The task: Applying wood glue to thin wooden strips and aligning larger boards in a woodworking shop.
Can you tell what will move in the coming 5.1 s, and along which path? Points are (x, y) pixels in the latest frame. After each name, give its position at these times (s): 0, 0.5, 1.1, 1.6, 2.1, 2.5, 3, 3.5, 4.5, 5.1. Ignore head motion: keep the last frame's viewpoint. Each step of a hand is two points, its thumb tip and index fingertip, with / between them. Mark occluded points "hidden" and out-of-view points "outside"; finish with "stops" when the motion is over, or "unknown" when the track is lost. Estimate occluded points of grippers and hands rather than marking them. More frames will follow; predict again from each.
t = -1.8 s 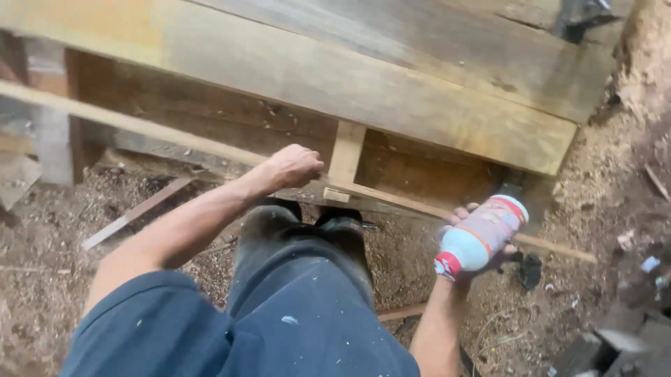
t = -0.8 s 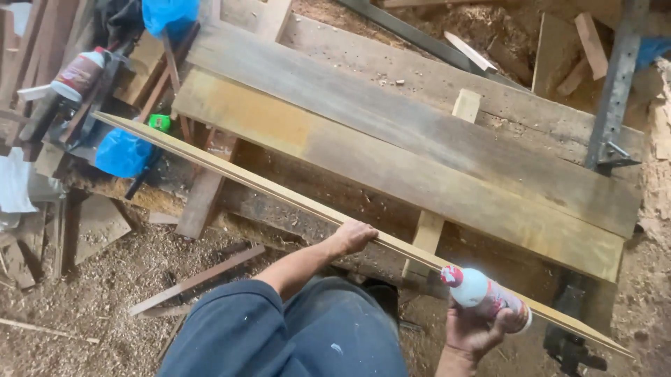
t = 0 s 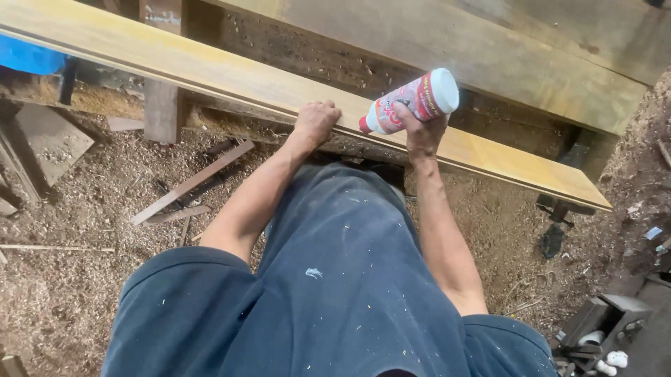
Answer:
white glue bottle with red label: (412, 103) (398, 90) (390, 73) (408, 81) (435, 83) (440, 82) (443, 82) (451, 87) (427, 62) (436, 72)
long grooved wooden plank: (299, 99) (298, 91) (301, 86) (298, 86) (303, 83) (305, 84) (305, 85) (305, 84) (322, 84) (345, 100)
red nozzle cap: (365, 125) (356, 115) (355, 102) (368, 104) (391, 103) (395, 104) (397, 105) (406, 108) (401, 107) (411, 115)
left hand: (324, 125)/(333, 119) (327, 116)/(334, 112) (334, 112)/(336, 101) (336, 111)/(335, 97) (340, 104)/(337, 93) (336, 102)/(337, 94) (336, 103)/(337, 92) (336, 101)/(337, 92) (359, 95)/(361, 75) (360, 112)/(360, 74)
right hand: (390, 102)/(418, 85) (375, 95)/(402, 78) (364, 87)/(386, 71) (385, 86)/(403, 77) (413, 87)/(436, 76) (418, 85)/(443, 76) (422, 84)/(446, 74) (432, 87)/(458, 79) (412, 75)/(427, 56) (419, 91)/(427, 64)

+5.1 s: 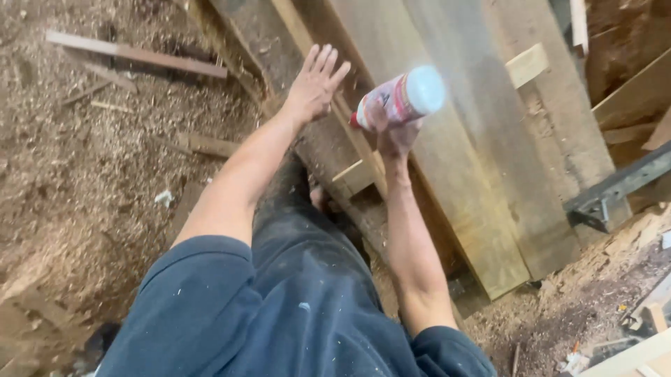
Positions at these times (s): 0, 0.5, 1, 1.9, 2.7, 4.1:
white glue bottle with red label: (398, 101) (409, 119) (420, 139) (426, 135) (428, 143) (439, 152)
long grooved wooden plank: (320, 75) (333, 100) (338, 93) (353, 102) stops
red nozzle cap: (355, 119) (366, 139) (381, 152) hidden (387, 166) (393, 169)
left hand: (324, 98)/(348, 65) (329, 103)/(349, 61) (339, 121)/(366, 75) (434, 159)/(438, 121) (445, 161)/(437, 130) (450, 169)/(450, 141)
right hand: (374, 101)/(397, 90) (388, 122)/(408, 108) (397, 138)/(419, 128) (396, 136)/(433, 133) (404, 142)/(432, 139) (409, 149)/(436, 149)

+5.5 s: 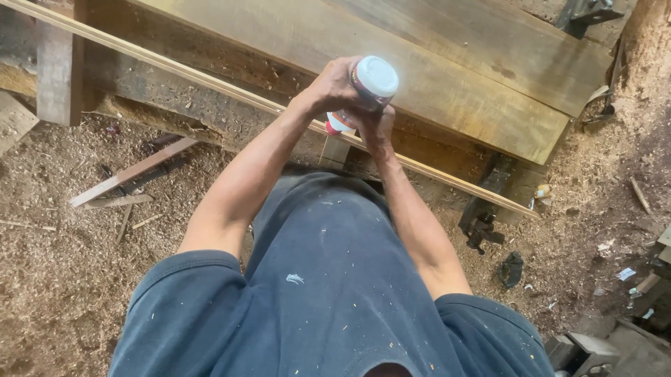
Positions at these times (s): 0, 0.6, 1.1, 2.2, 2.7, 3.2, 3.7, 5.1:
white glue bottle with red label: (365, 92) (371, 97) (400, 92) (434, 92) (388, 84) (381, 89) (381, 91) (421, 126)
long grooved wooden plank: (250, 99) (250, 99) (250, 99) (250, 99) (250, 99) (250, 99) (250, 99) (276, 110)
red nozzle cap: (332, 128) (339, 130) hidden (380, 136) (346, 129) (342, 130) (346, 131) (390, 153)
left hand: (378, 105)/(379, 73) (375, 109)/(380, 82) (419, 121)/(389, 50) (443, 119)/(451, 66) (400, 100)/(397, 64) (394, 102)/(389, 71) (395, 106)/(388, 74) (325, 139)/(311, 97)
right hand: (344, 102)/(360, 83) (350, 108)/(362, 91) (366, 119)/(381, 103) (388, 119)/(403, 92) (355, 95)/(373, 73) (350, 103)/(368, 85) (353, 107)/(374, 86) (397, 135)/(409, 126)

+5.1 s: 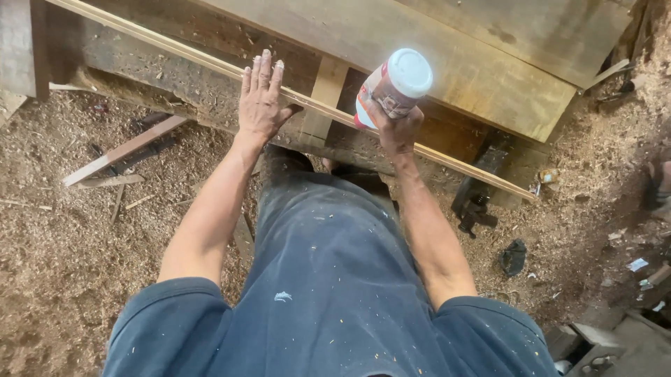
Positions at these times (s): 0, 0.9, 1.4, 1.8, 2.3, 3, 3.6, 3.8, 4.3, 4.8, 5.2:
white glue bottle with red label: (393, 90) (392, 77) outside outside outside outside outside outside outside outside outside
long grooved wooden plank: (241, 75) (209, 54) outside outside outside outside outside outside outside outside (134, 10)
red nozzle cap: (360, 121) (365, 120) (176, 47) outside outside outside outside outside outside outside outside
left hand: (299, 110)/(280, 62) (289, 72)/(252, 61) (119, 7)/(144, 23) outside/(105, 23) outside outside outside outside outside outside outside
right hand: (367, 100)/(381, 91) (295, 89)/(307, 74) (115, 7)/outside outside outside outside outside outside outside (96, 11)/outside (128, 26)/outside

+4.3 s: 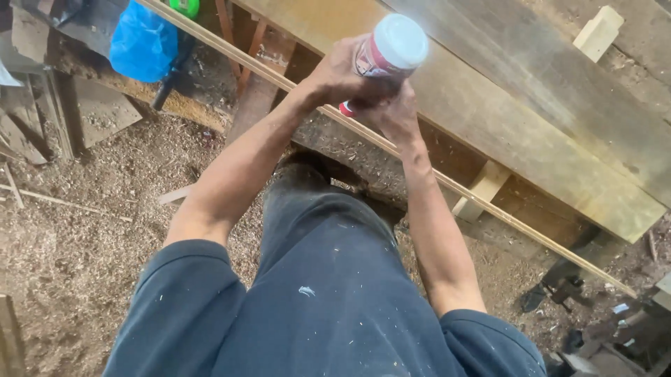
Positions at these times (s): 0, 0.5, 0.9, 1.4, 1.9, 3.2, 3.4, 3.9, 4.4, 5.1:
white glue bottle with red label: (384, 59) (391, 48) (413, 42) (403, 77) (419, 96) (351, 68) (328, 98) (363, 147) (302, 165) (316, 253)
long grooved wooden plank: (330, 112) (330, 112) (400, 144) (373, 133) (360, 113) stops
red nozzle cap: (347, 109) (372, 106) (388, 105) (374, 124) (381, 133) (407, 103) (389, 116) (372, 155) (358, 188) (366, 242)
left hand: (393, 87)/(397, 47) (401, 84)/(407, 52) (424, 81)/(429, 45) (409, 106)/(410, 51) (423, 121)/(429, 72) (343, 41)/(346, 33) (301, 62)/(318, 76) (379, 139)/(369, 125) (295, 141)/(290, 140) (294, 248)/(299, 238)
right hand: (356, 106)/(377, 66) (414, 168)/(441, 157) (399, 159)/(417, 140) (409, 162)/(410, 153) (395, 134)/(432, 105) (406, 138)/(416, 121) (423, 150)/(422, 140) (357, 217)/(357, 197) (340, 199)/(342, 197) (359, 258)/(361, 249)

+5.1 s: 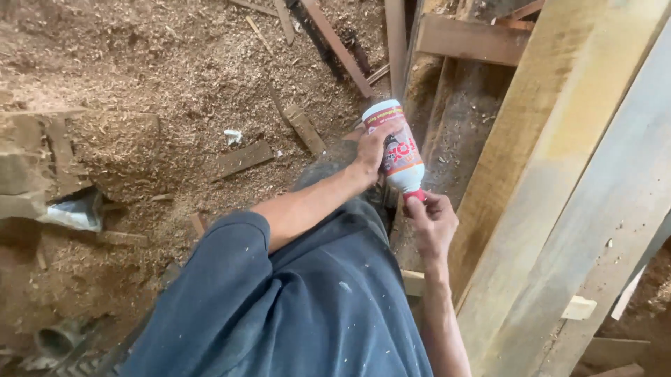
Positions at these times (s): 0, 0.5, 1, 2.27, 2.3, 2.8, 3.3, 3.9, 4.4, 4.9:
white glue bottle with red label: (394, 147) (326, 166) (325, 120) (315, 106) (310, 102) (251, 80) (275, 11) outside outside outside
red nozzle cap: (415, 197) (360, 211) (359, 164) (438, 187) (441, 186) (439, 185) (454, 183) (454, 183) (454, 183) hidden
left hand: (406, 119)/(397, 122) (330, 144)/(332, 145) (326, 88)/(330, 100) (304, 77)/(319, 80) (299, 75)/(312, 75) (220, 50)/(251, 56) outside outside outside outside
right hand: (415, 196)/(420, 194) (350, 219)/(368, 205) (352, 167)/(363, 157) (431, 184)/(439, 185) (433, 182)/(441, 184) (442, 180)/(442, 191) (380, 240)/(392, 234) (359, 216)/(357, 220) (386, 167)/(381, 180) (390, 83)/(388, 92)

